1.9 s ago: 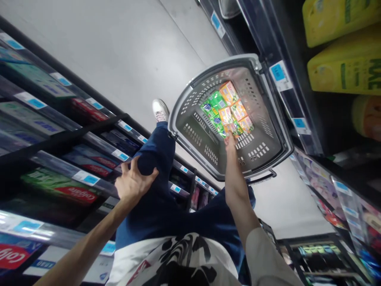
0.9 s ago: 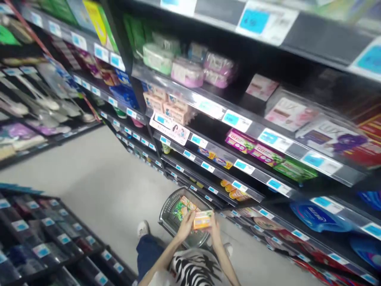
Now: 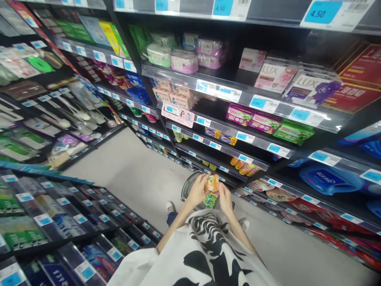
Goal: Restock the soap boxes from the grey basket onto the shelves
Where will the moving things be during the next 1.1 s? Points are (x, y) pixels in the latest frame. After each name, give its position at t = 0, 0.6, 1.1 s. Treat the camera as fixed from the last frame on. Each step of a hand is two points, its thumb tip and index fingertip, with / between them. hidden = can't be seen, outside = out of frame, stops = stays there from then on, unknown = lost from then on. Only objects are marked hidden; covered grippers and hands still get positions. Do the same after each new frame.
orange soap box: (212, 184) (209, 183) (218, 179)
left hand: (210, 190)/(210, 176) (207, 186)/(210, 174) (212, 178)/(219, 172)
right hand: (219, 183)/(213, 183) (205, 188)/(209, 175) (216, 182)/(224, 176)

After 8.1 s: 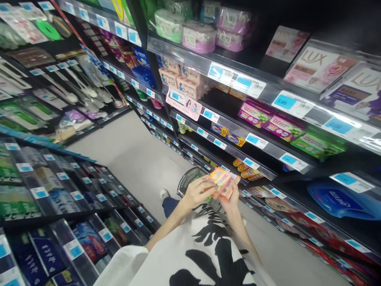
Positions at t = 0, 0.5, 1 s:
pair of orange soap boxes: (223, 182) (223, 195) (219, 203)
left hand: (212, 192)/(218, 192) (215, 206)/(229, 208) (214, 210)/(219, 206)

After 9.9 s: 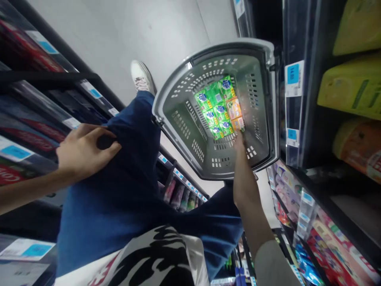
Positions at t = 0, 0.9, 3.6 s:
orange soap box: (238, 124) (215, 126) hidden
right hand: (240, 130)/(235, 135) (219, 129)/(221, 130) unknown

